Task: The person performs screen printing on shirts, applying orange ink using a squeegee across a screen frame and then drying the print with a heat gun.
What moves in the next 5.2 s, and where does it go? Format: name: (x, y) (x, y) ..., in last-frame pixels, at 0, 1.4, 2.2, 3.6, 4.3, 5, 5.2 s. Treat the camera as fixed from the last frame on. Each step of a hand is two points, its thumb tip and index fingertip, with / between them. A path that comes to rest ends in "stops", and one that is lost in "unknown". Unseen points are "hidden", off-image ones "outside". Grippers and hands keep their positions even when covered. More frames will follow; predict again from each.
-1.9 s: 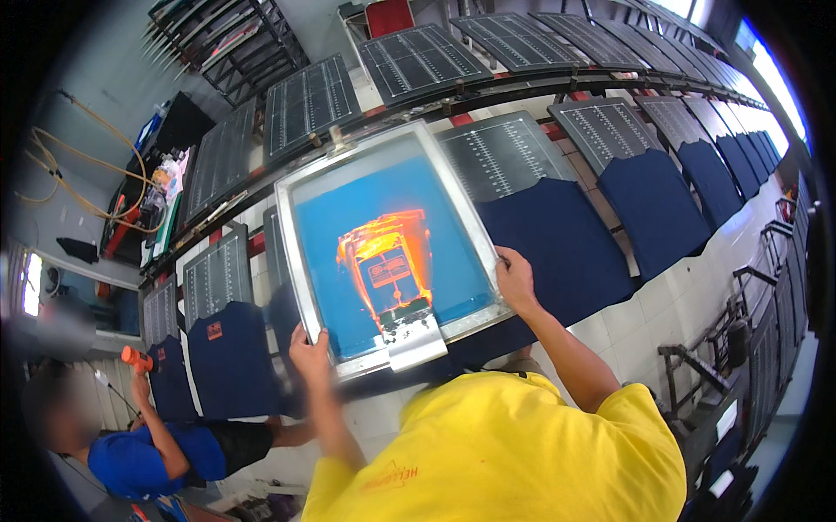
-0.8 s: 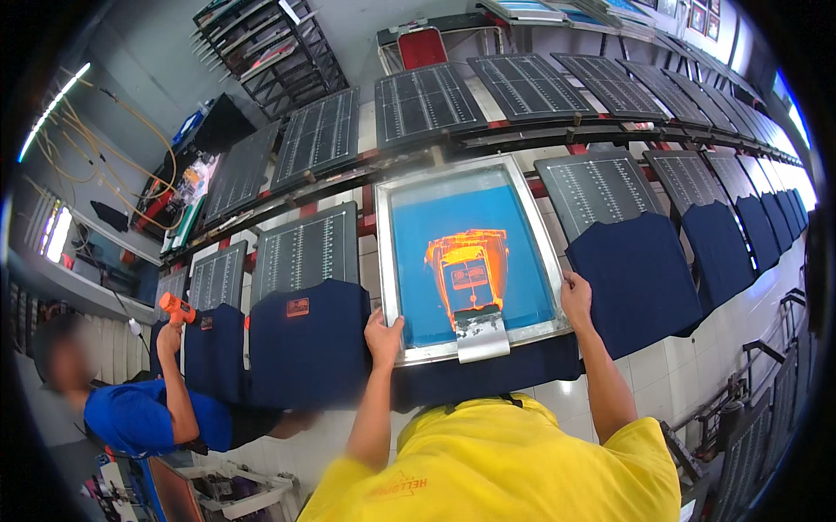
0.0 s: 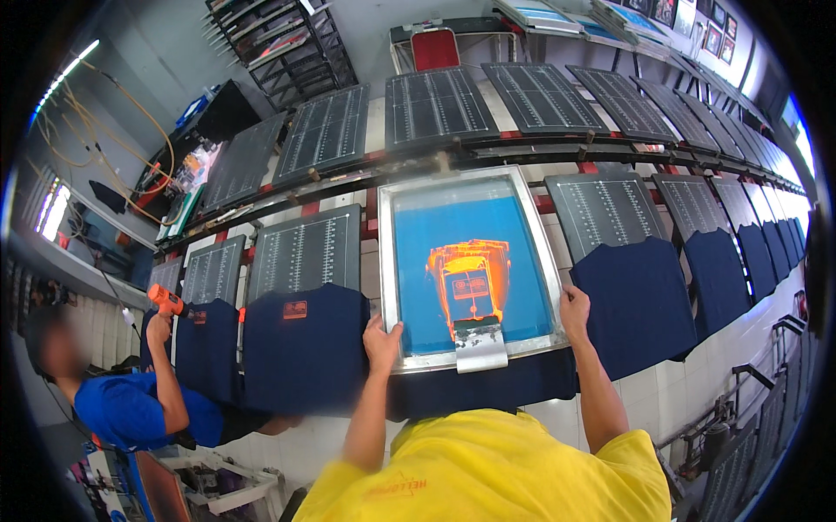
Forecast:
metal-handled squeegee: (479, 346) (486, 325) (470, 250) (473, 261) (479, 343) stops
left hand: (400, 324)/(391, 316) (466, 359)/(483, 366) (467, 363)/(479, 375) (466, 365)/(476, 375) (464, 379)/(473, 380) (397, 336)/(378, 324) (400, 337)/(381, 323)
right hand: (563, 292)/(562, 285) (501, 339)/(491, 322) (480, 260)/(473, 247) (486, 272)/(478, 259) (488, 370)/(487, 346) (562, 296)/(560, 291) (561, 296)/(561, 292)

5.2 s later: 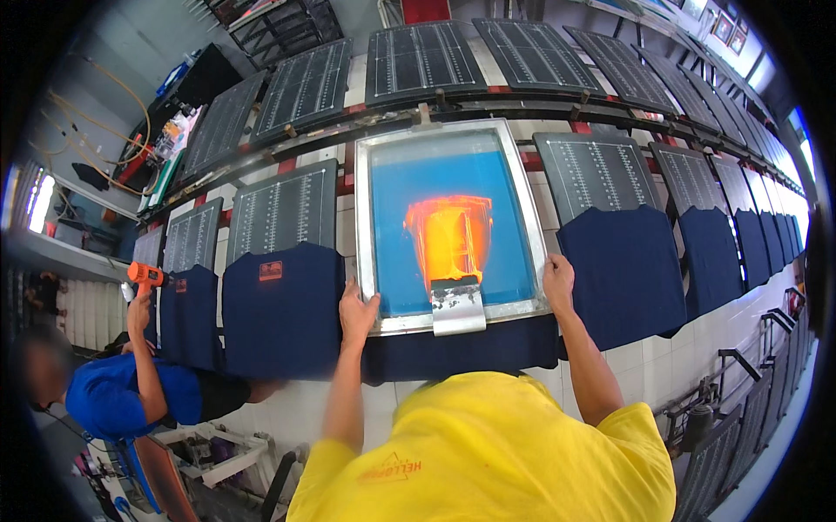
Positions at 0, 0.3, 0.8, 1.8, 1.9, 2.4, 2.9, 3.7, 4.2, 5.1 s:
aluminum screen printing frame with blue mesh: (449, 226) (447, 227) (446, 229) (446, 229) (446, 229) (446, 229) (446, 229) (450, 224) (450, 223) (495, 234)
metal-handled squeegee: (457, 307) (457, 307) (457, 294) (458, 303) (456, 292) (444, 219) (454, 298) (620, 281) stops
left hand: (378, 296)/(359, 281) (387, 302)/(370, 283) (439, 311)/(445, 290) (441, 323)/(444, 303) (439, 308)/(442, 289) (420, 227)/(428, 213) (437, 321)/(445, 302) (367, 294)/(347, 282) (370, 290)/(349, 278) (406, 307)/(381, 295)
right hand: (548, 258)/(548, 253) (514, 290)/(519, 264) (476, 309)/(466, 291) (476, 309)/(466, 298) (474, 295)/(465, 285) (460, 224)/(454, 215) (473, 315)/(466, 297) (542, 273)/(546, 258) (538, 260)/(537, 253) (579, 266)/(575, 255)

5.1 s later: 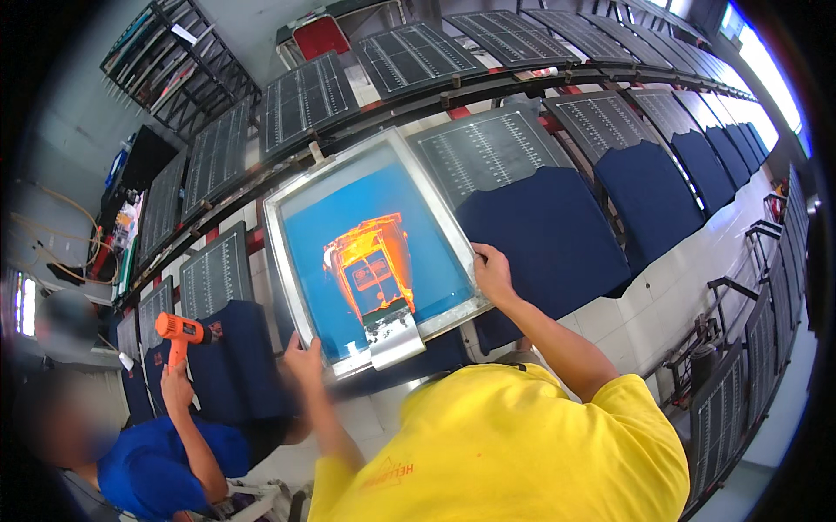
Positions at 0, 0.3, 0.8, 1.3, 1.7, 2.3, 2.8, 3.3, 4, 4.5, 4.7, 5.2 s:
aluminum screen printing frame with blue mesh: (374, 252) (451, 230) (515, 194) (511, 184) stops
metal-handled squeegee: (393, 338) (393, 338) (393, 338) (393, 338) (393, 338) (393, 338) (531, 246) (518, 177) (519, 224) (533, 242) (503, 196) (532, 249)
left hand: (318, 338)/(299, 332) (395, 328)/(378, 319) (460, 268)/(432, 263) (453, 256)/(423, 250) (455, 259)/(425, 252) (455, 255)/(424, 254) (526, 287)/(536, 289) (537, 273)/(551, 280) (536, 276)/(548, 285) (537, 276)/(548, 286) (536, 277)/(547, 286) (535, 278)/(542, 282)
right hand: (477, 256)/(472, 246) (555, 234)/(549, 224) (596, 209)/(589, 201) (590, 195)/(583, 189) (588, 196)/(583, 190) (584, 195)/(585, 183) (567, 255)/(552, 236) (537, 181)/(530, 167) (546, 224)/(537, 210) (561, 245)/(552, 229) (530, 197)/(524, 187) (561, 255)/(551, 236)

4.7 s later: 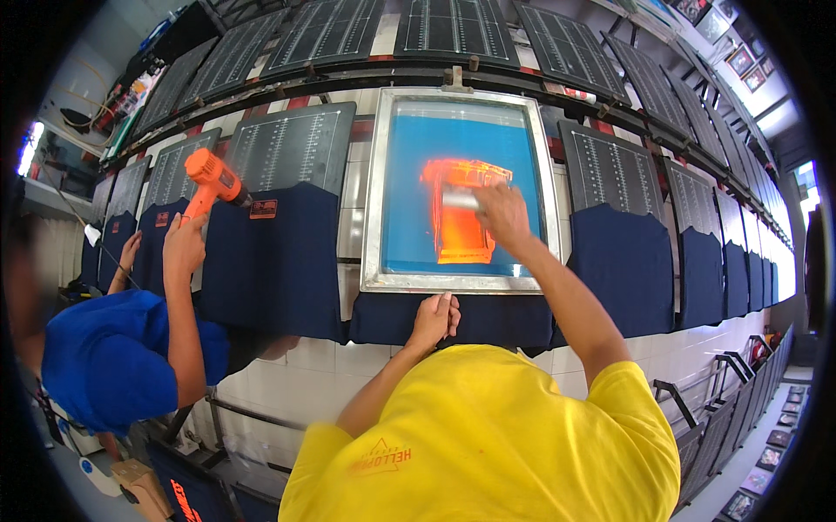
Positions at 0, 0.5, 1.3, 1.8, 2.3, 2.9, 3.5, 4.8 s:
metal-handled squeegee: (462, 197) (462, 263) (459, 272) (459, 272) (462, 268) (460, 238) (461, 265) (455, 271)
left hand: (448, 293)/(456, 307) (447, 294)/(452, 301) (374, 249)/(355, 236) (377, 248)/(360, 236) (443, 291)/(453, 272) (441, 252)/(451, 234) (445, 281)/(457, 261) (440, 296)/(450, 278)
right hand: (481, 212)/(478, 199) (481, 285)/(477, 262) (551, 242)/(552, 234) (554, 240)/(556, 233) (485, 296)/(474, 270) (482, 250)/(474, 235) (483, 277)/(477, 261) (466, 306)/(470, 273)

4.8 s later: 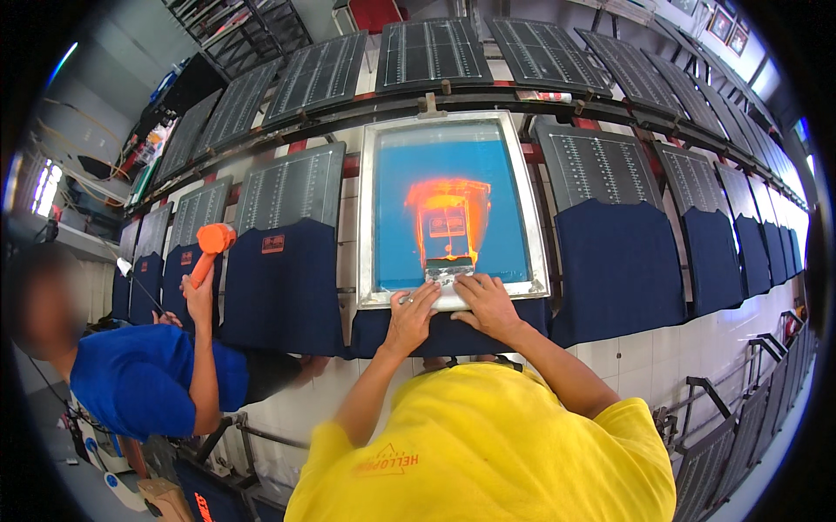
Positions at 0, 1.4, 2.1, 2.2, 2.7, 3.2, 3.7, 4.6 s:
aluminum screen printing frame with blue mesh: (449, 209) (455, 207) (592, 218) (608, 223) (619, 210) (615, 206) (612, 205) (626, 205)
metal-handled squeegee: (451, 286) (627, 276) stops
left hand: (433, 309)/(438, 291) (367, 255)/(357, 242) (507, 274)/(496, 258) (531, 273)/(521, 257) (561, 249)/(550, 239) (552, 247)/(541, 235) (548, 249)/(537, 238) (558, 270)/(545, 261)
right hand: (458, 317)/(458, 285) (537, 244)/(538, 238) (649, 264)/(647, 253) (662, 265)/(659, 255) (669, 243)/(665, 235) (667, 240)/(663, 232) (664, 240)/(661, 234) (659, 250)/(663, 235)

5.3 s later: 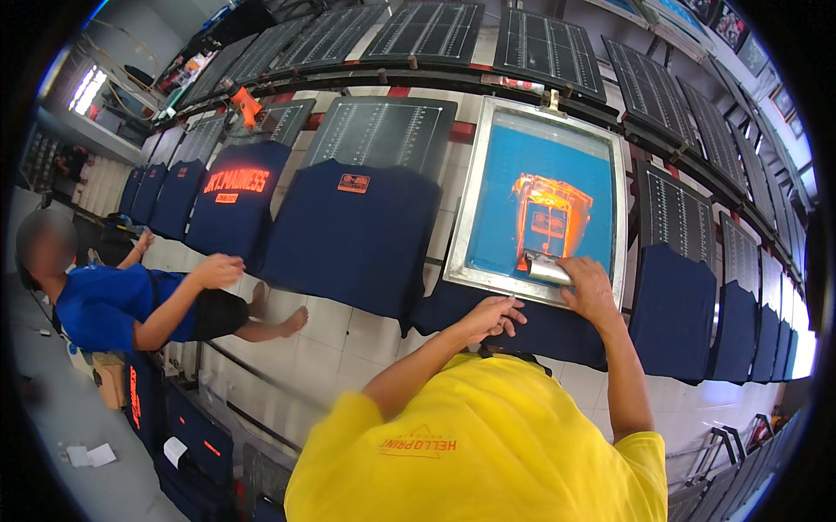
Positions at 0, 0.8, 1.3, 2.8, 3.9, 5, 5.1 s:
metal-handled squeegee: (547, 269) (568, 193) (554, 206) (538, 281) (527, 286) (539, 273) (540, 268)
left hand: (512, 298)/(521, 308) (510, 294)/(519, 310) (509, 296)/(517, 312) (507, 298)/(514, 314) (458, 239)/(442, 220) (524, 285)/(535, 268) (524, 278)/(534, 262)
right hand: (565, 292)/(561, 265) (577, 209)/(577, 192) (568, 220)/(565, 202) (553, 303)/(554, 279) (614, 273)/(615, 263) (552, 299)/(551, 272) (552, 293)/(552, 267)

